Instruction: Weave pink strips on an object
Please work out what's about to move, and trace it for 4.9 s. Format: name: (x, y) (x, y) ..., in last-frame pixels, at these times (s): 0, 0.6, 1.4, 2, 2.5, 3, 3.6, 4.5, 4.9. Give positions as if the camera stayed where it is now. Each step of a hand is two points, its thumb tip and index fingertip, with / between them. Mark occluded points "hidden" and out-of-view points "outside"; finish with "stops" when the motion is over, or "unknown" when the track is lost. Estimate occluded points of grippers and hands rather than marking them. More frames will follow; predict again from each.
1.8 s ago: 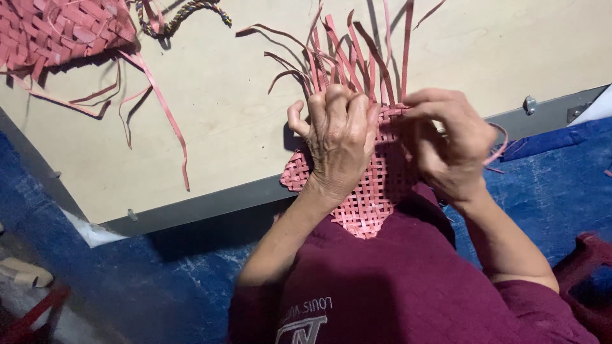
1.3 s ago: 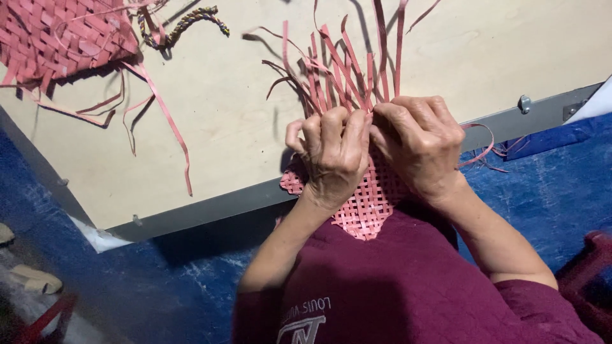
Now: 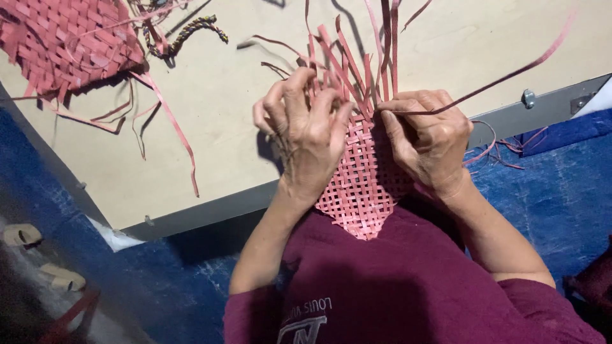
left hand: (350, 97)/(333, 92) (357, 99)/(343, 102) (363, 108)/(352, 115) (368, 107)/(357, 110) (357, 102)/(349, 106) (361, 103)/(356, 106) (358, 105)/(358, 108) (361, 84)/(362, 90) (359, 71)/(354, 73)

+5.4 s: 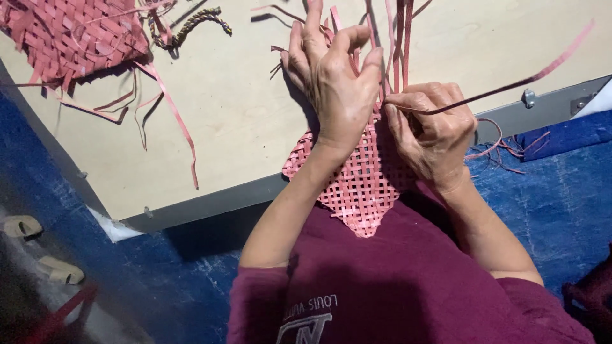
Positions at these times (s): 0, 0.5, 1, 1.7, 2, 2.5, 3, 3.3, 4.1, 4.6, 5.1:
long pink weaving strip: (499, 90) (500, 88) (500, 81) (502, 86) (505, 83) (376, 100) (302, 80) (291, 101) (295, 115) (291, 116) (293, 110)
left hand: (374, 56)/(368, 41) (380, 64)/(370, 66) (382, 101)/(390, 105) (364, 98)/(378, 92) (382, 97)/(386, 98) (372, 123)/(384, 120) (352, 84)/(352, 86) (362, 73)/(366, 86) (369, 98)/(367, 117) (356, 98)/(360, 119) (371, 96)/(370, 108)
right hand: (389, 97)/(389, 100) (389, 96)/(390, 99) (395, 98)/(395, 98) (393, 103)/(388, 101) (393, 100)/(389, 97) (394, 99)/(390, 96) (386, 103)/(388, 95) (385, 102)/(391, 97) (403, 93)/(397, 91) (380, 89)/(389, 93) (437, 95)/(435, 87)

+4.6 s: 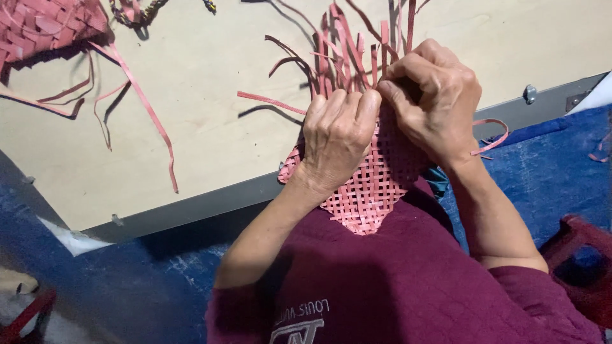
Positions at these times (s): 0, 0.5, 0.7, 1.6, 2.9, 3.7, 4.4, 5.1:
long pink weaving strip: (289, 108) (289, 101) (289, 104) (466, 82) (472, 66) (283, 104) (288, 108) (281, 112)
left hand: (363, 89)/(365, 112) (376, 87)/(375, 100) (373, 89)/(373, 108) (340, 200)/(345, 199) (379, 98)/(369, 99) (372, 93)/(364, 89) (370, 106)/(369, 108) (368, 105)/(386, 95)
right hand: (383, 79)/(393, 83) (447, 87)/(446, 79) (444, 96)/(434, 89) (404, 92)/(394, 99) (395, 94)/(393, 96) (381, 119)/(391, 100) (392, 105)/(396, 104) (395, 116)/(409, 93)

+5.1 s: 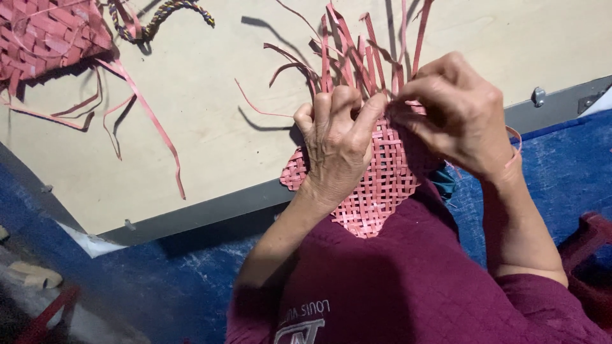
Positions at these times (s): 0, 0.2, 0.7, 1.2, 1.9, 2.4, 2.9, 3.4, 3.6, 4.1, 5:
pink woven lattice piece with loose strip ends: (373, 168) (373, 169) (376, 169) (376, 170) (382, 169) (357, 165) (367, 163) (382, 163) (375, 159) stops
long pink weaving strip: (274, 115) (275, 113) (291, 121) (284, 123) (288, 126) (321, 112) (320, 112) (378, 106) (481, 75) (489, 72) (421, 158)
left hand: (363, 105)/(380, 94) (346, 121)/(378, 95) (374, 117)/(383, 102) (371, 114)/(384, 98) (375, 107)/(389, 99) (381, 136)/(383, 149) (343, 151)/(344, 151) (387, 131)/(393, 116) (350, 87)/(356, 76) (377, 85)/(364, 72) (349, 47)/(367, 24)
right hand: (392, 115)/(406, 91) (387, 110)/(396, 93) (370, 75)/(394, 50) (388, 66)/(409, 65) (422, 108)/(423, 94) (396, 103)/(388, 97) (395, 97)/(379, 91) (393, 102)/(380, 94) (394, 98)/(390, 100) (389, 99)/(392, 99) (380, 102)/(380, 97)

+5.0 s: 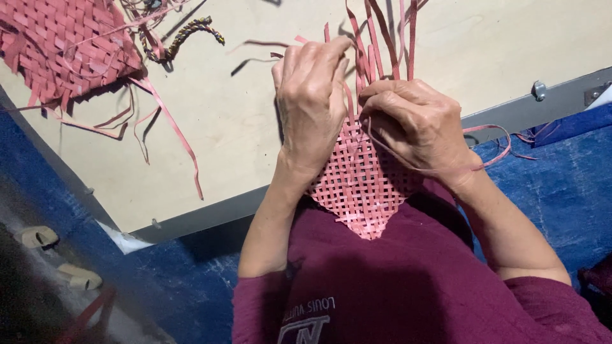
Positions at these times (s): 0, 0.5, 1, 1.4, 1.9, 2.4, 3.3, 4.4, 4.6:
pink woven lattice piece with loose strip ends: (361, 168) (365, 169) (363, 168) (370, 167) (365, 169) (364, 169) (375, 173) (390, 165) (394, 170)
long pink weaving strip: (406, 165) (451, 111) (447, 83) (312, 118) (276, 123) (275, 122) (276, 119) (297, 119) (317, 120)
left hand: (336, 65)/(347, 45) (352, 75)/(357, 52) (350, 88)/(345, 83) (356, 138)/(361, 132) (354, 109)/(347, 108) (346, 113)/(345, 110) (342, 112)/(346, 114) (347, 129)/(389, 92) (361, 140)/(379, 96)
right hand: (365, 114)/(365, 110) (368, 113)/(368, 109) (363, 113)/(363, 97) (365, 108)/(361, 99) (363, 115)/(361, 111) (379, 84)/(385, 80) (429, 124)/(429, 90) (463, 95)/(453, 56) (479, 78)/(469, 41)

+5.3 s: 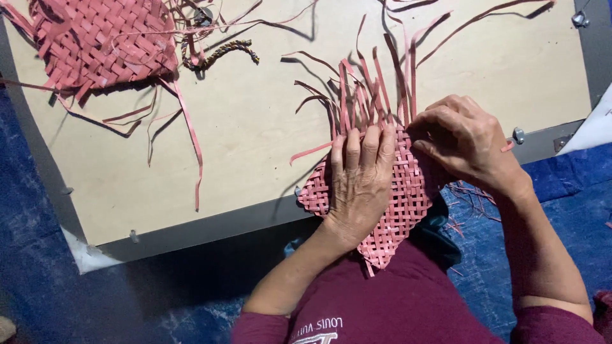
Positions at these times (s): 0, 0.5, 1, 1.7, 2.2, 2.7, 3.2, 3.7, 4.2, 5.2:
long pink weaving strip: (318, 149) (319, 142) (319, 146) (319, 145) (327, 145) (329, 142) (342, 139) (343, 134) (353, 140) hidden
left hand: (377, 160)/(389, 124) (381, 156)/(386, 126) (374, 158)/(378, 148) (374, 167)/(381, 138) (389, 181)/(381, 162) (386, 167)/(385, 154) (323, 147)/(322, 137) (299, 146)/(315, 142) (351, 139)/(349, 145) (360, 110)/(355, 109)
right hand: (413, 146)/(412, 123) (412, 148)/(412, 127) (358, 121)/(370, 103) (362, 102)/(368, 105) (387, 95)/(385, 98) (381, 131)/(382, 120) (381, 138)/(378, 126) (403, 121)/(388, 122) (348, 134)/(366, 128) (366, 124)/(378, 123)

